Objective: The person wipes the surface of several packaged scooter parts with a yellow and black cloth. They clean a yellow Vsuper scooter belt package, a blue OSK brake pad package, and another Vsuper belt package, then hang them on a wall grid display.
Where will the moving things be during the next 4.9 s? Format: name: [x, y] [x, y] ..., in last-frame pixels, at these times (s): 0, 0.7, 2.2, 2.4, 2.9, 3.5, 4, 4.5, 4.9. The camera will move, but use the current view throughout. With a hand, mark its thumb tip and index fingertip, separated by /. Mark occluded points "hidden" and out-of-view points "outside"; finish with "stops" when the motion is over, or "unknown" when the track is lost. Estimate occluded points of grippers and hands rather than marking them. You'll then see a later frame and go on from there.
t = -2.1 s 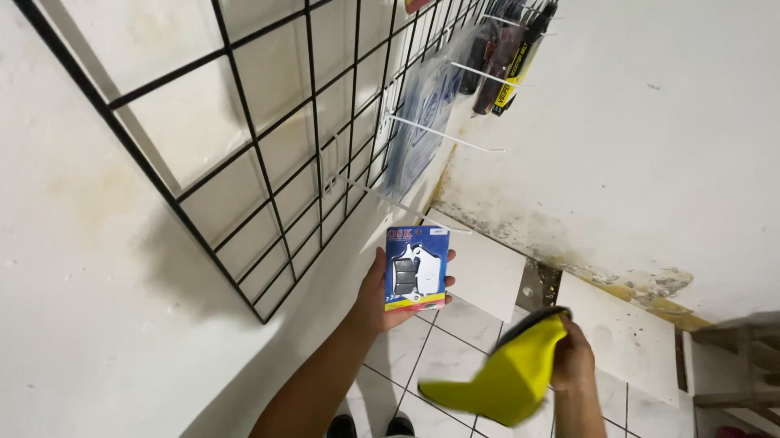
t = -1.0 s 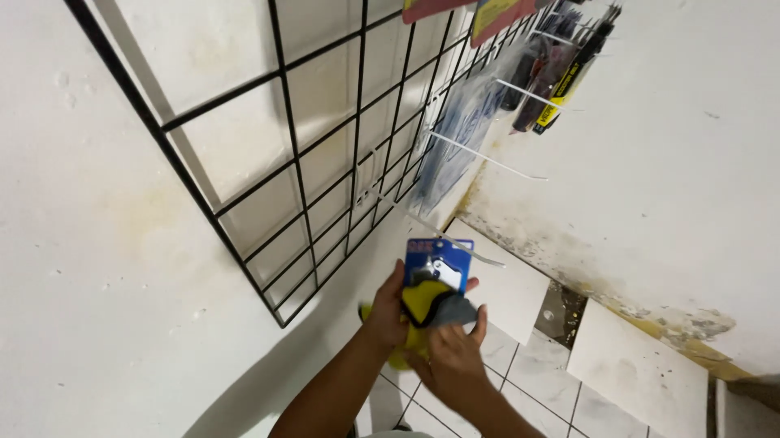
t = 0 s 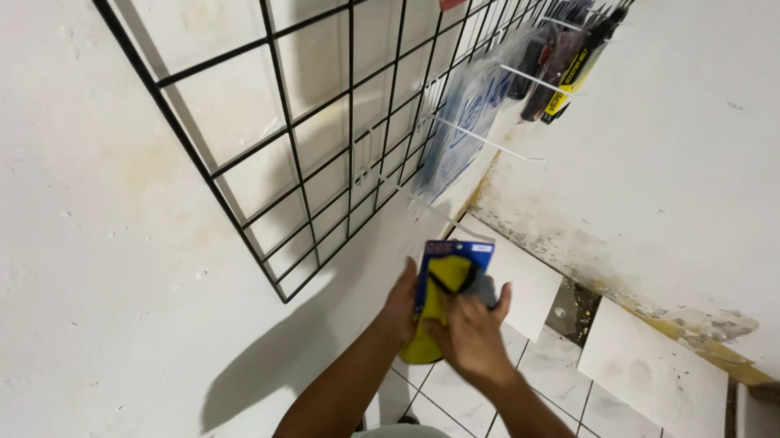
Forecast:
blue OSK brake pad package: [453, 279] [453, 273] [452, 275] [438, 256] [449, 257] [446, 263] [445, 274] [450, 280] [465, 282]
yellow and black cloth: [446, 298] [433, 309] [428, 295] [420, 311] [428, 311] [431, 318] [433, 322] [436, 330] [448, 327]
left hand: [408, 260]/[448, 277] [404, 256]/[467, 251] [415, 258]/[452, 247] [392, 239]/[455, 236] [399, 241]/[447, 221] [405, 247]/[459, 238] [404, 254]/[463, 252] [410, 257]/[470, 257] [424, 262]/[473, 272]
right hand: [429, 324]/[438, 287] [414, 332]/[416, 291] [406, 311]/[423, 268] [389, 338]/[411, 292] [403, 335]/[419, 296] [409, 346]/[432, 302] [413, 350]/[434, 301] [414, 362]/[435, 316] [422, 345]/[432, 309]

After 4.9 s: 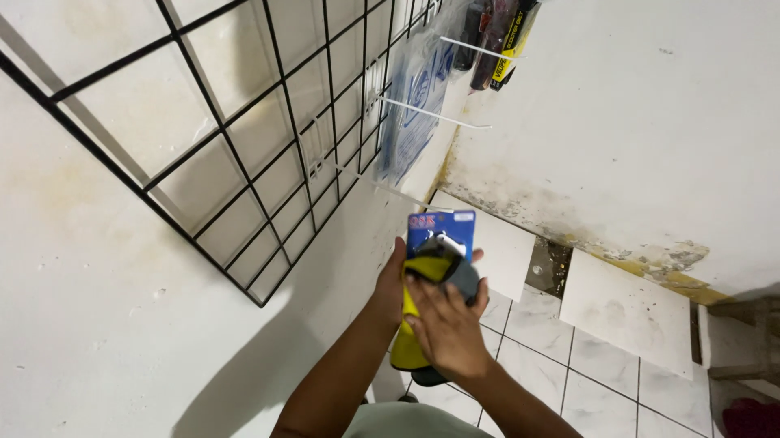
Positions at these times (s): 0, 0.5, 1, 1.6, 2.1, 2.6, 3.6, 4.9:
blue OSK brake pad package: [440, 252] [438, 246] [439, 246] [430, 247] [437, 249] [444, 259] [441, 281] [434, 251]
yellow and black cloth: [429, 298] [435, 305] [436, 301] [436, 317] [435, 306] [439, 313] [461, 309] [450, 293]
left hand: [397, 238]/[446, 241] [396, 234]/[452, 224] [398, 234]/[454, 223] [389, 234]/[446, 222] [397, 238]/[455, 226] [404, 246]/[458, 233] [400, 267]/[434, 266] [395, 248]/[428, 241]
right hand: [407, 319]/[412, 283] [427, 324]/[417, 314] [436, 323]/[421, 305] [449, 320]/[432, 302] [438, 331]/[421, 308] [443, 343]/[419, 318] [462, 316]/[465, 278] [433, 309]/[454, 267]

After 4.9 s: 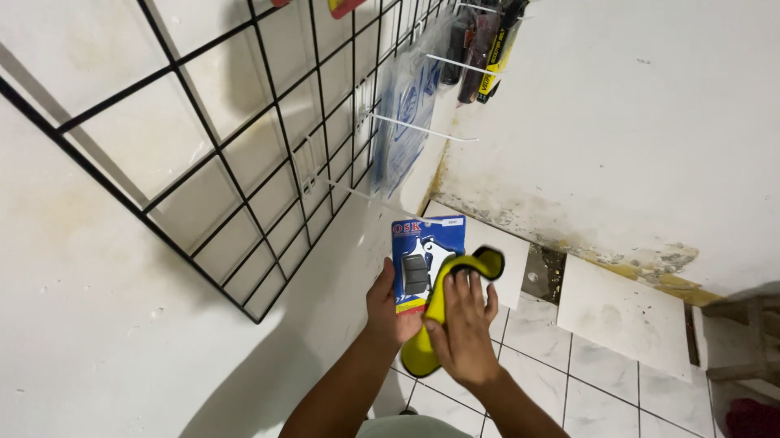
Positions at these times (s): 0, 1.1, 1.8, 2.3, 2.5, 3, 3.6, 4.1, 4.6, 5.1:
blue OSK brake pad package: [428, 263] [428, 279] [417, 314] [421, 317] [423, 317] [432, 267] [450, 226] [460, 190] [470, 198] [468, 211]
yellow and black cloth: [446, 304] [447, 295] [443, 303] [443, 309] [446, 305] [444, 294] [459, 262] [452, 266] [461, 280] [488, 266]
left hand: [389, 261]/[422, 253] [418, 284]/[436, 280] [417, 289]/[434, 281] [425, 293]/[444, 287] [425, 300]/[441, 289] [421, 280]/[447, 270] [410, 222]/[436, 214] [417, 181]/[468, 167] [433, 181]/[482, 173] [429, 202]/[463, 197]
right hand: [430, 321]/[449, 278] [417, 299]/[430, 252] [416, 310]/[421, 275] [422, 309]/[426, 274] [424, 302]/[431, 263] [422, 290]/[429, 243] [450, 259]/[471, 215] [437, 282]/[453, 241] [472, 272]/[453, 255] [455, 257]/[460, 215]

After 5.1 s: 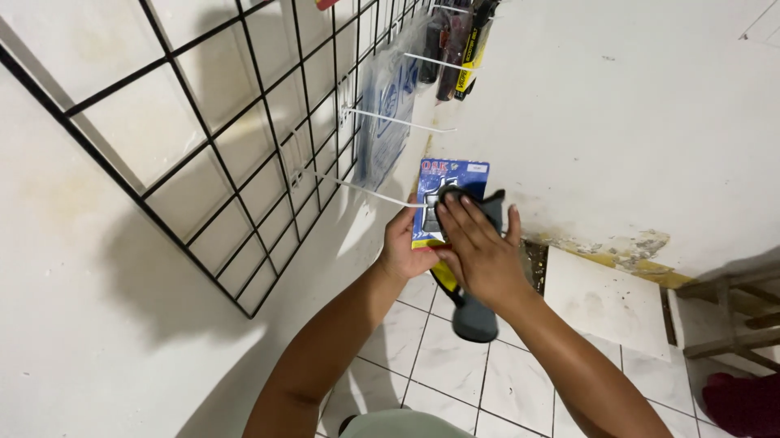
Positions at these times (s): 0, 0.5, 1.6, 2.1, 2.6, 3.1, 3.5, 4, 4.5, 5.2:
blue OSK brake pad package: [447, 204] [437, 202] [458, 213] [446, 204] [432, 204] [434, 215] [432, 218] [435, 219] [417, 207] [455, 221]
yellow and black cloth: [468, 255] [431, 256] [442, 279] [444, 269] [440, 261] [444, 262] [442, 267] [450, 263] [432, 285] [490, 257]
left hand: [409, 198]/[441, 191] [404, 196]/[434, 175] [395, 194]/[460, 193] [376, 190]/[435, 182] [381, 198]/[402, 191] [371, 217]/[410, 209] [399, 218]/[421, 213] [403, 217]/[430, 205] [382, 201]/[414, 181] [411, 214]/[450, 203]
right hand: [436, 248]/[438, 207] [380, 267]/[398, 216] [399, 282]/[423, 230] [406, 272]/[431, 220] [411, 260]/[431, 213] [416, 257]/[436, 211] [425, 253]/[447, 208] [429, 239]/[449, 192] [448, 274]/[444, 248] [503, 204]/[512, 209]

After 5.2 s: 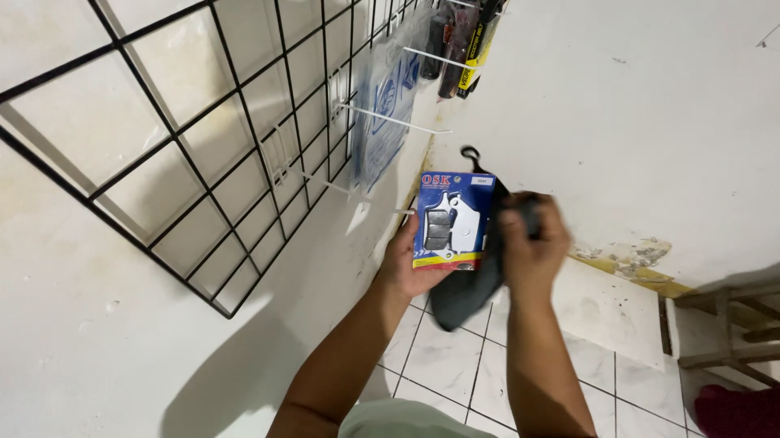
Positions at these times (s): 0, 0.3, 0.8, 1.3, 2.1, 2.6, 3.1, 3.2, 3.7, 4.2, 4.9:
blue OSK brake pad package: [452, 221] [437, 208] [459, 194] [462, 188] [448, 210] [465, 202] [432, 192] [443, 197] [435, 200] [456, 220] [454, 227]
yellow and black cloth: [485, 262] [460, 223] [463, 224] [455, 225] [464, 234] [465, 218] [454, 241] [454, 239] [462, 260] [493, 234] [484, 251]
left hand: [407, 212]/[448, 203] [395, 198]/[436, 200] [409, 185]/[445, 199] [390, 173]/[450, 175] [419, 197]/[463, 194] [405, 189]/[446, 197] [399, 182]/[435, 168] [406, 185]/[446, 173] [393, 191]/[439, 173] [416, 214]/[457, 201] [421, 224]/[453, 209]
right hand: [502, 207]/[511, 212] [435, 244]/[436, 238] [429, 237]/[429, 234] [427, 235]/[426, 236] [454, 198]/[451, 196] [443, 215]/[441, 212] [455, 243]/[454, 244] [443, 255]/[441, 258] [465, 247]/[468, 249] [502, 202]/[506, 207] [490, 207]/[493, 207]

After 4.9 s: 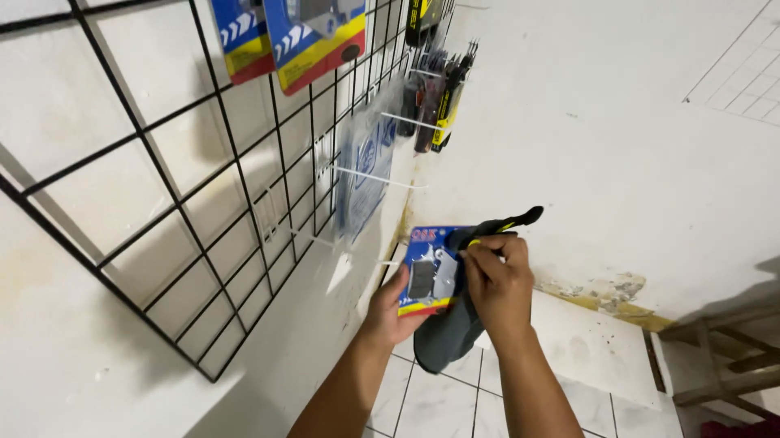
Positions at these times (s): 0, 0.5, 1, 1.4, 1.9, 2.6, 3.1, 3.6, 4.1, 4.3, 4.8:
yellow and black cloth: [463, 292] [469, 280] [458, 258] [465, 279] [507, 291] [453, 318] [452, 315] [465, 320] [461, 320] [454, 318] [451, 341]
left hand: [402, 269]/[431, 253] [406, 259]/[444, 244] [407, 259]/[446, 244] [397, 258]/[429, 241] [394, 264]/[449, 252] [398, 268]/[430, 251] [398, 264]/[427, 249] [396, 262]/[429, 248] [395, 261]/[431, 247] [393, 260]/[430, 243] [388, 259]/[420, 234]
right hand: [465, 250]/[467, 249] [461, 245]/[464, 247] [442, 251]/[439, 255] [464, 258]/[465, 259] [567, 254]/[563, 256] [439, 261]/[438, 259] [436, 259]/[435, 259] [455, 253]/[455, 251] [456, 257]/[455, 254] [452, 259]/[453, 253] [436, 279]/[436, 271]

